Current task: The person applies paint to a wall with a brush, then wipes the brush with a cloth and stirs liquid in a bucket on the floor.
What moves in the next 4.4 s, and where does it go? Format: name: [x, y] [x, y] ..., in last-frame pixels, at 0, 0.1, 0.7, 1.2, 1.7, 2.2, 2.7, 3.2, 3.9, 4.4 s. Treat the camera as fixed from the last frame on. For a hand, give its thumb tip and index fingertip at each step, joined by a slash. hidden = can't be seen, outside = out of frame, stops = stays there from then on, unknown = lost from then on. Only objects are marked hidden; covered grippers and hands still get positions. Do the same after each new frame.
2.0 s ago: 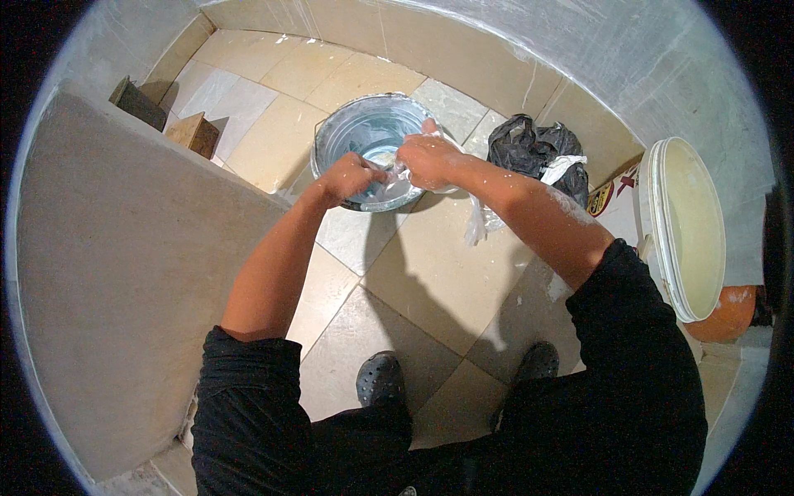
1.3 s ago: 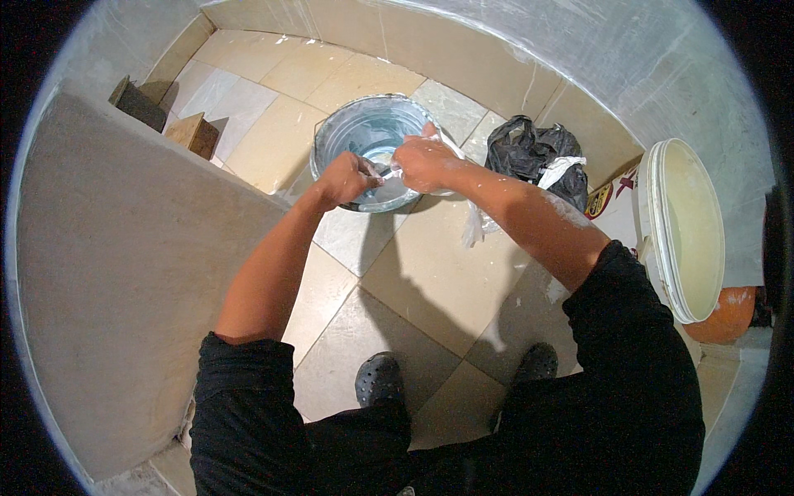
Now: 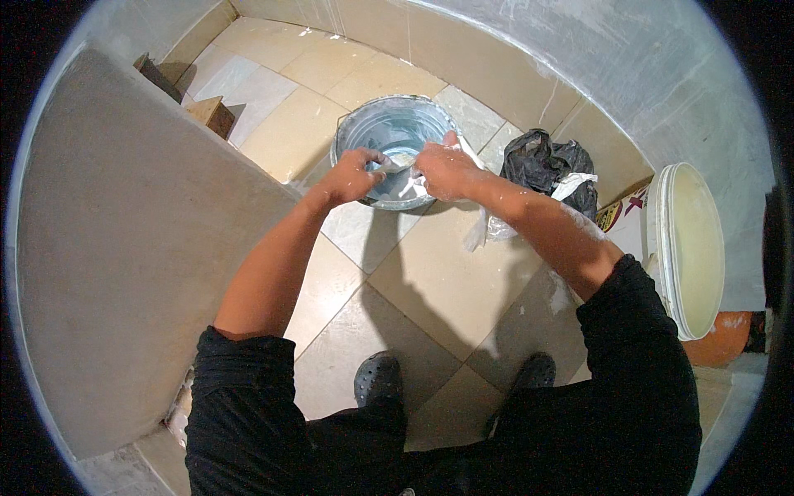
blue paint-stained bucket: [395, 146] [395, 146] [395, 146] [395, 146] [395, 146] [403, 152] [398, 151] [413, 152] [412, 150] [404, 149]
plastic bag of white paint: [469, 161] [470, 160] [468, 195] [472, 171] [499, 185] [524, 204] [513, 208] [508, 208] stops
left hand: [379, 179]/[385, 164] [379, 179]/[385, 164] [381, 170]/[385, 158] [372, 170]/[368, 150] [368, 185]/[366, 158] [362, 185]/[360, 158] [357, 181]/[345, 181] [364, 173]/[367, 174] [366, 171]/[364, 172] [363, 173]/[362, 182]
right hand: [435, 180]/[423, 174] [435, 179]/[424, 174] [435, 172]/[426, 166] [480, 149]/[478, 143] [518, 162]/[522, 167] [551, 183]/[550, 180] [534, 202]/[529, 196] [531, 205]/[526, 196] [528, 200]/[528, 191] [515, 199]/[524, 193]

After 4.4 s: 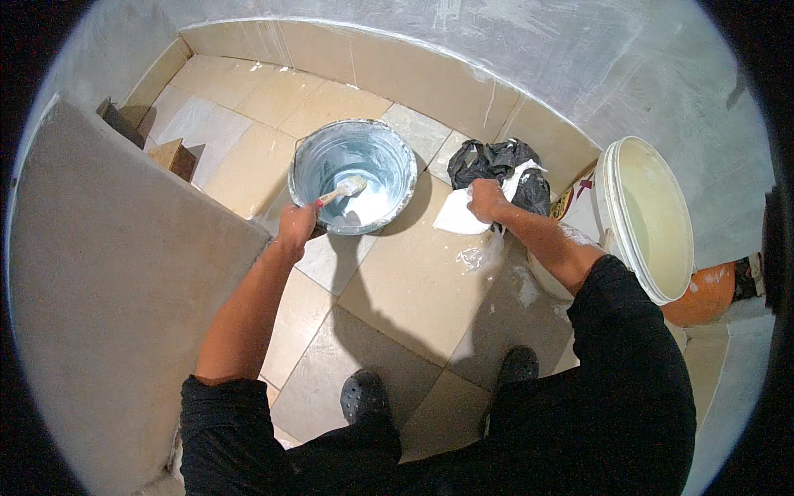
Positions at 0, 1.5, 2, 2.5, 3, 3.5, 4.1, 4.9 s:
blue paint-stained bucket: [352, 176] [420, 146] [416, 154] [407, 160] [352, 105] [363, 129] hidden [731, 356]
wooden paintbrush with red tip: [341, 191] [409, 155] [401, 159] [393, 163] [343, 98] [396, 214] [646, 326] [693, 343]
plastic bag of white paint: [459, 215] [402, 295] stops
left hand: [319, 203]/[320, 212] [321, 190]/[339, 172] [319, 193]/[340, 173] [315, 199]/[333, 169] [230, 154]/[244, 101] [169, 181]/[198, 63] [184, 181]/outside [606, 125]/[662, 4]
right hand: [470, 206]/[478, 199] [641, 213]/[643, 222] [586, 181]/[589, 206] [441, 102]/[444, 123] [355, 102]/[355, 38] [372, 207]/[409, 175] [564, 389]/[638, 374] [690, 447]/[704, 425]

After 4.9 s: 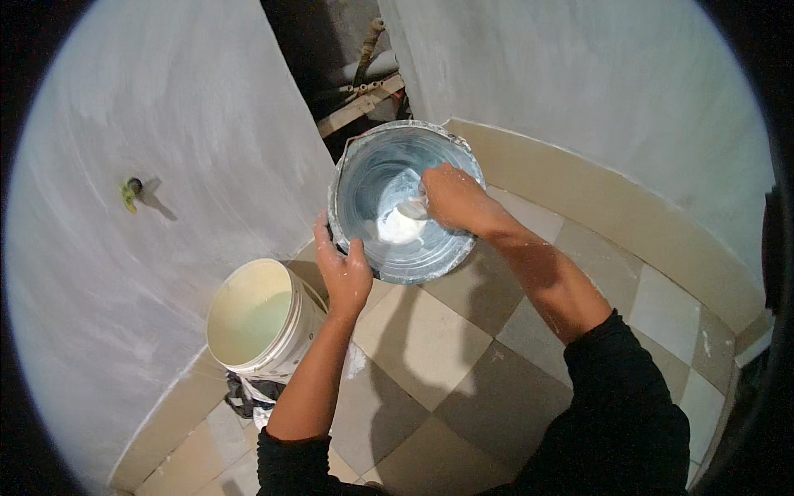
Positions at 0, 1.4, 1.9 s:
blue paint-stained bucket: [407, 202] [561, 201] [565, 200]
wooden paintbrush with red tip: [416, 208] [544, 215] [565, 194]
left hand: [355, 241]/[331, 212] [523, 177]/[524, 151] [545, 179]/[547, 161]
right hand: [436, 204]/[434, 199] [572, 228]/[567, 215] [566, 198]/[570, 196]

